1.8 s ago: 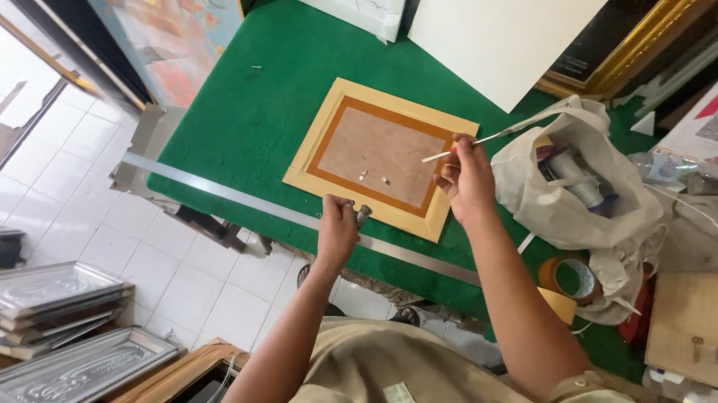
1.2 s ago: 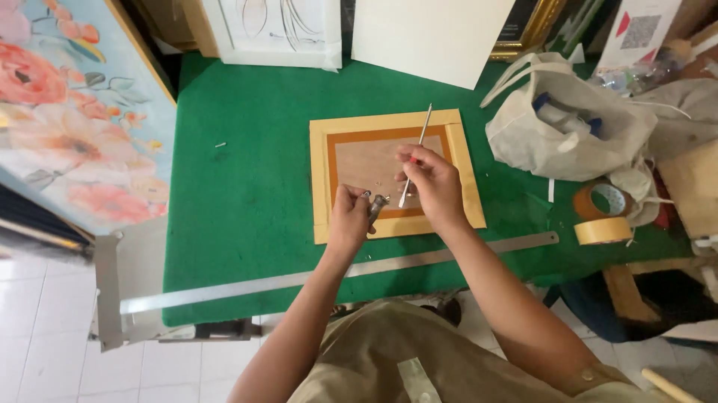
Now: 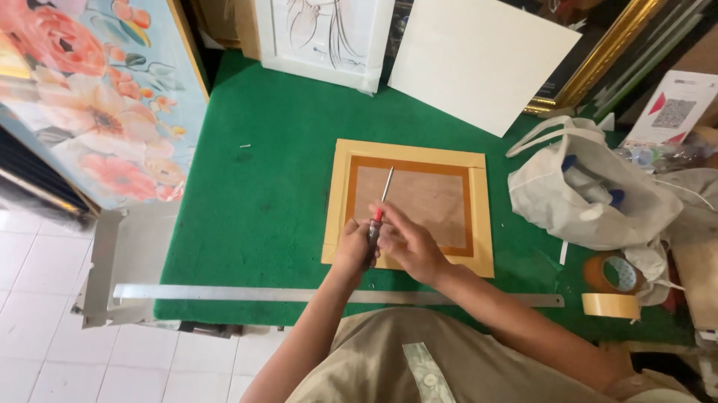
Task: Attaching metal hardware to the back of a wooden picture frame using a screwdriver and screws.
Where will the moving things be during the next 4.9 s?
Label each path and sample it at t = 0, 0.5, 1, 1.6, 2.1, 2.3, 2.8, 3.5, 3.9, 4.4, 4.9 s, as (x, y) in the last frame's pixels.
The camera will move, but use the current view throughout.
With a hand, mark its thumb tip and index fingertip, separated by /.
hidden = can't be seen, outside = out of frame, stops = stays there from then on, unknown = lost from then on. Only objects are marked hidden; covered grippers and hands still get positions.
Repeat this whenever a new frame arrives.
screwdriver with red collar and dark handle: (378, 217) (408, 232) (423, 256) (419, 234) (420, 233) (418, 232) (414, 234) (414, 249) (418, 260) (407, 263) (402, 263)
small metal ring hanger: hidden (389, 234) (387, 253) (385, 250) (388, 236) (388, 233) (389, 235) (373, 255) (382, 260) stops
left hand: (365, 224)/(370, 228) (388, 235)/(391, 240) (385, 256)/(384, 256) (384, 252)/(384, 248) (386, 239)/(384, 231) (388, 237)/(386, 229) (386, 239)/(384, 233) (372, 258)/(368, 257) (381, 266)/(382, 261) stops
right hand: (378, 240)/(376, 200) (385, 247)/(393, 232) (425, 269)/(426, 262) (417, 257)/(417, 250) (390, 239)/(395, 236) (391, 235)/(393, 235) (392, 236)/(394, 237) (420, 267)/(428, 246) (427, 267)/(422, 255) (415, 270)/(410, 258) (411, 269)/(401, 261)

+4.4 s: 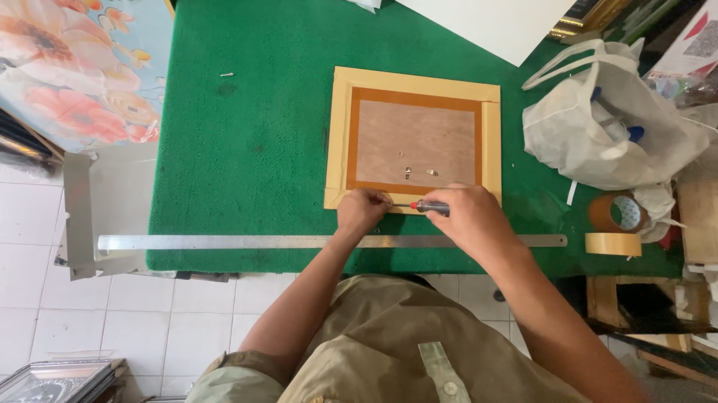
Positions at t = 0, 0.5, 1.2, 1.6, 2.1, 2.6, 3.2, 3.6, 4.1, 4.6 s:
screwdriver with red collar and dark handle: (422, 206) (417, 206) (400, 203) (393, 201) (392, 208) (387, 205) (388, 202) (398, 209) (391, 210) (391, 210)
left hand: (386, 207)/(387, 203) (386, 208)/(387, 204) (375, 205)/(379, 200) (375, 204)/(376, 200) (375, 207)/(374, 202) (376, 207)/(376, 202) (371, 205)/(372, 200) (373, 208)/(374, 202) stops
right hand: (431, 213)/(426, 200) (428, 212)/(416, 204) (415, 207)/(400, 204) (406, 208)/(397, 208) (403, 203)/(411, 185) (397, 201)/(406, 211) (393, 203)/(401, 209) (423, 229)/(399, 199) (395, 210)/(420, 212) (408, 203)/(411, 201)

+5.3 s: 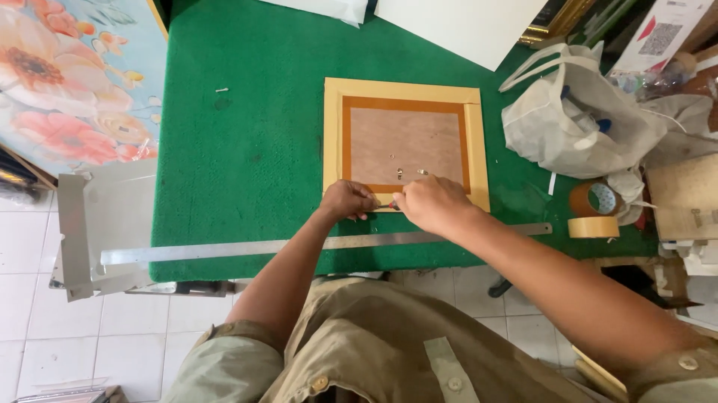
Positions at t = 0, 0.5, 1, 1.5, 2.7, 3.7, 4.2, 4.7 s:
right hand: (396, 196)/(408, 206) (405, 214)/(400, 211) (417, 204)/(403, 206) (409, 205)/(401, 206) (410, 202)/(401, 208) (406, 204)/(396, 184) (401, 202)/(408, 209) (423, 191)/(399, 186)

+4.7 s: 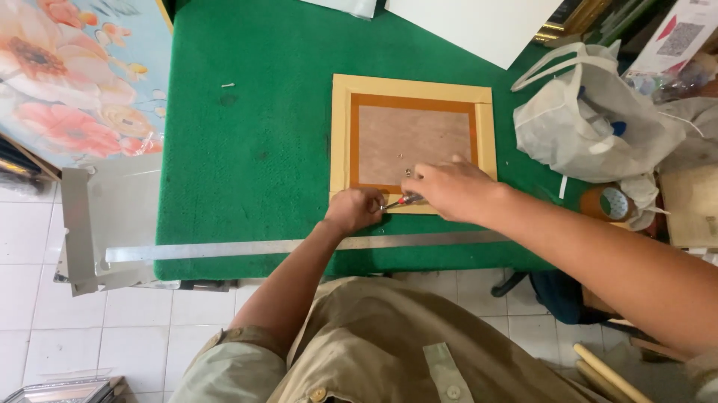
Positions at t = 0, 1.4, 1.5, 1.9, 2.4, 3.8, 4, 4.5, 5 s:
screwdriver with red collar and dark handle: (406, 200) (406, 205) (403, 210) (411, 202) (407, 202) (391, 203) (395, 203) (400, 202) (394, 203)
right hand: (434, 195)/(410, 189) (419, 211)/(414, 208) (422, 214)/(409, 222) (413, 214)/(413, 183) (414, 204)/(410, 200) (392, 203)/(403, 184) (414, 207)/(404, 209) (398, 214)/(407, 179) (401, 202)/(399, 195)

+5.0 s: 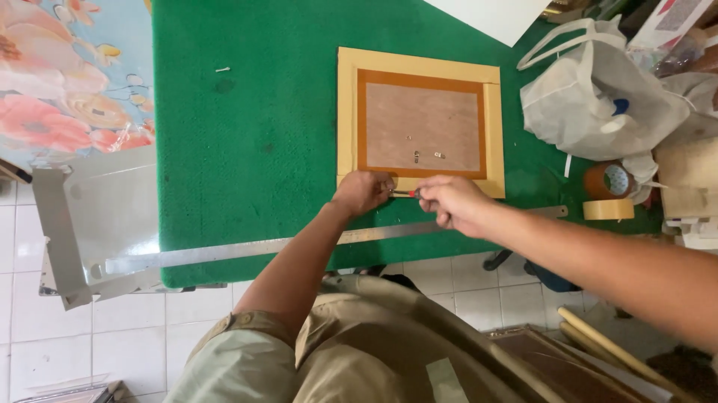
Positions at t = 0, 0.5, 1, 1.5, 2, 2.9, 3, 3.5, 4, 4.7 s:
screwdriver with red collar and dark handle: (416, 194) (416, 194) (409, 193) (412, 193) (415, 189) (413, 191) (410, 192) (446, 184) (453, 150) (443, 149)
left hand: (389, 194)/(390, 187) (389, 193)/(389, 187) (387, 193)/(388, 187) (388, 191)/(386, 188) (388, 190)/(385, 186) (387, 191)/(384, 187) (387, 191)/(383, 187) (393, 189)/(388, 185) (400, 177)/(393, 178) (412, 155)/(410, 154)
right hand: (425, 192)/(419, 185) (419, 202)/(413, 197) (432, 201)/(413, 201) (443, 195)/(421, 190) (423, 190)/(411, 182) (433, 195)/(417, 198) (428, 202)/(415, 212) (463, 181)/(457, 193) (445, 169)/(448, 163) (442, 161)/(446, 156)

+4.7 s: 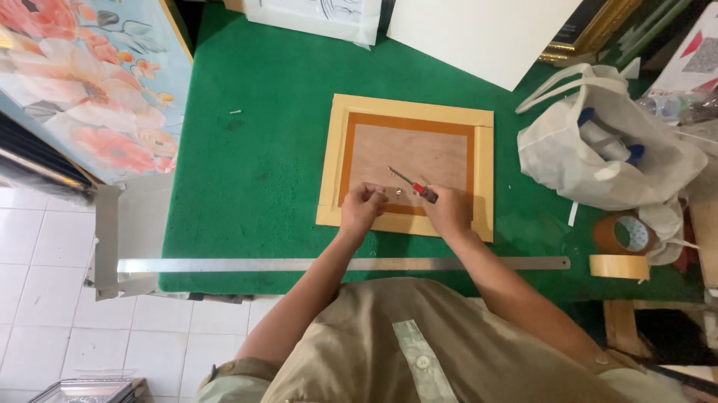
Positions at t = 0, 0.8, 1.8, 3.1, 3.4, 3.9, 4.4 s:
screwdriver with red collar and dark handle: (418, 188) (400, 180) (414, 165) (403, 170) (407, 165) (414, 161) (417, 151)
small metal ring hanger: (398, 193) (397, 192) (393, 181) (390, 181) (394, 181) (389, 176) (368, 177)
left hand: (381, 192)/(383, 191) (374, 196)/(375, 191) (380, 192)/(372, 175) (386, 186)/(381, 176) (389, 182)/(388, 183) (384, 180)/(376, 173) (362, 182)/(351, 178)
right hand: (417, 200)/(422, 195) (395, 197)/(402, 191) (396, 179)/(401, 178) (391, 182)/(396, 179) (395, 177)/(398, 178) (387, 176)/(394, 176) (408, 169)/(415, 169)

